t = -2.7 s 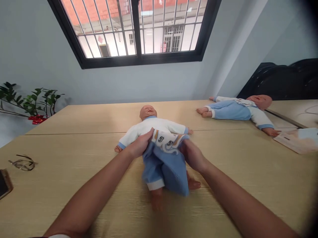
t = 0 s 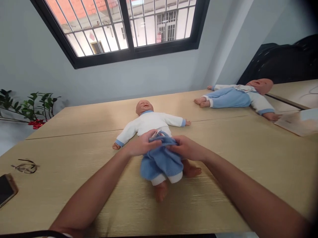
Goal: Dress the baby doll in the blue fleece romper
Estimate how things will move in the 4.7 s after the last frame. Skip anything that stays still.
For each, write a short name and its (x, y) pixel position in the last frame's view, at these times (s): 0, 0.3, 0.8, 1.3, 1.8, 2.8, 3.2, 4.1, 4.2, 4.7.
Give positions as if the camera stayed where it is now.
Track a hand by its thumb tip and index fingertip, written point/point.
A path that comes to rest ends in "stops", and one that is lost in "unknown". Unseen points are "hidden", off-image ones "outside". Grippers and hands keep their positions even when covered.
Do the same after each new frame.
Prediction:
blue fleece romper: (161, 157) (161, 157) (158, 156) (159, 157) (158, 157) (171, 170) (172, 176) (164, 163) (163, 159) (166, 153)
right hand: (165, 148)/(164, 149) (167, 144)/(165, 144) (170, 142)/(164, 142) (166, 151)/(163, 153) (163, 160)/(160, 156) unknown

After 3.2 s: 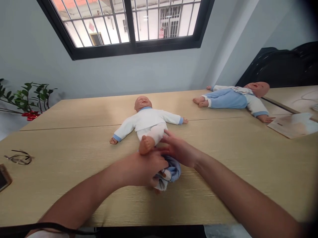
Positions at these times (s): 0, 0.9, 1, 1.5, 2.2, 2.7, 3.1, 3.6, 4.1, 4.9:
baby doll in white top: (151, 127) (150, 127) (151, 128) (152, 127) (151, 127) (154, 126) (152, 126) (156, 126) (158, 127) hidden
blue fleece romper: (167, 171) (160, 158) (159, 153) (162, 148) (159, 143) (165, 139) (160, 137) (165, 138) (165, 140) (167, 142)
left hand: (160, 183)/(159, 176) (157, 153)/(158, 138) (157, 145)/(156, 138) (160, 152)/(162, 148) (158, 145)/(158, 136) (158, 152)/(154, 141) (168, 147)/(172, 145) (142, 117)/(141, 123) (148, 125)/(148, 127) (147, 141)/(144, 139)
right hand: (161, 135)/(158, 129) (160, 139)/(158, 125) (160, 139)/(158, 125) (163, 134)/(160, 127) (167, 131)/(162, 121) (176, 119)/(176, 119) unknown

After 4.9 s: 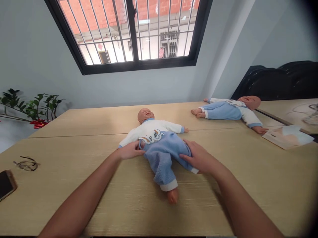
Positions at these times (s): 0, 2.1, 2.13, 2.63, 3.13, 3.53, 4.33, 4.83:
baby doll in white top: hidden (152, 151) (152, 152) (141, 148) (141, 151) (139, 156) (140, 162) (142, 163)
blue fleece romper: (166, 151) (159, 157) (159, 158) (140, 155) (138, 158) (134, 161) (137, 160) (138, 163)
left hand: (147, 149)/(145, 148) (143, 149)/(145, 148) (144, 153)/(145, 150) (125, 162)/(121, 152) (141, 203)/(139, 194) (110, 202)/(107, 187) (85, 196)/(88, 185) (118, 227)/(118, 216)

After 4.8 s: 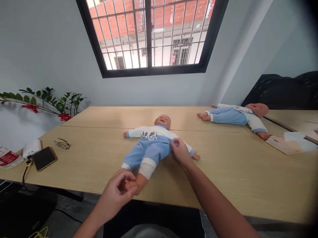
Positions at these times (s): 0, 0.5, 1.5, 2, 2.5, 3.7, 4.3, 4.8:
baby doll in white top: (154, 143) (157, 141) (157, 137) (157, 137) (157, 137) (157, 137) (160, 143) (153, 138)
blue fleece romper: (149, 150) (155, 150) (162, 154) (161, 153) (167, 153) (167, 153) (170, 158) (168, 154)
left hand: (135, 185)/(134, 180) (180, 206)/(177, 195) (145, 134)/(145, 134) (150, 138)/(151, 134) (157, 142)/(157, 139) (152, 136)/(154, 140) (153, 140)/(156, 137) (150, 139)/(151, 140)
right hand: (171, 141)/(173, 141) (165, 150)/(170, 138) (151, 135)/(152, 134) (153, 135)/(154, 136) (160, 135)/(164, 138) (162, 137)/(161, 139) (146, 135)/(140, 135) (152, 128)/(143, 120)

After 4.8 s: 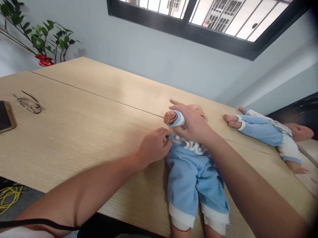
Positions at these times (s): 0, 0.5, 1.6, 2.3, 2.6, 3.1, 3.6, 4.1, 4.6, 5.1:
baby doll in white top: (192, 155) (197, 156) (195, 159) (195, 156) (195, 159) (194, 160) (195, 161) (194, 157) (196, 154) (193, 154)
blue fleece romper: (195, 174) (197, 175) (190, 176) (191, 173) (190, 174) (191, 175) (193, 176) (192, 173) (191, 170) (188, 170)
left hand: (168, 139)/(169, 139) (173, 145)/(174, 143) (168, 137)/(171, 133) (175, 138)/(165, 146) (173, 144)/(166, 151) (178, 141)/(164, 149) (178, 149)/(170, 142) (178, 147)/(169, 144) (157, 129)/(152, 130) (158, 134)/(154, 130)
right hand: (177, 124)/(169, 107) (194, 132)/(179, 126) (187, 143)/(188, 144) (179, 130)/(179, 140) (165, 128)/(182, 136) (173, 129)/(179, 133) unknown

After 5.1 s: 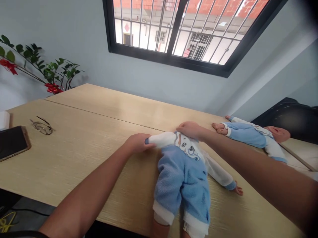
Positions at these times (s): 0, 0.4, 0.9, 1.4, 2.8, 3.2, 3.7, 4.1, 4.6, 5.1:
baby doll in white top: (185, 159) (182, 158) (183, 160) (180, 159) (192, 163) stops
left hand: (154, 145)/(151, 141) (152, 142)/(147, 139) (152, 141)/(146, 139) (149, 138)/(142, 137) (192, 150)/(192, 150) (192, 147)/(194, 144) (193, 143)/(194, 143) (196, 145)/(192, 148) (196, 143)/(195, 142) (192, 144)/(194, 141)

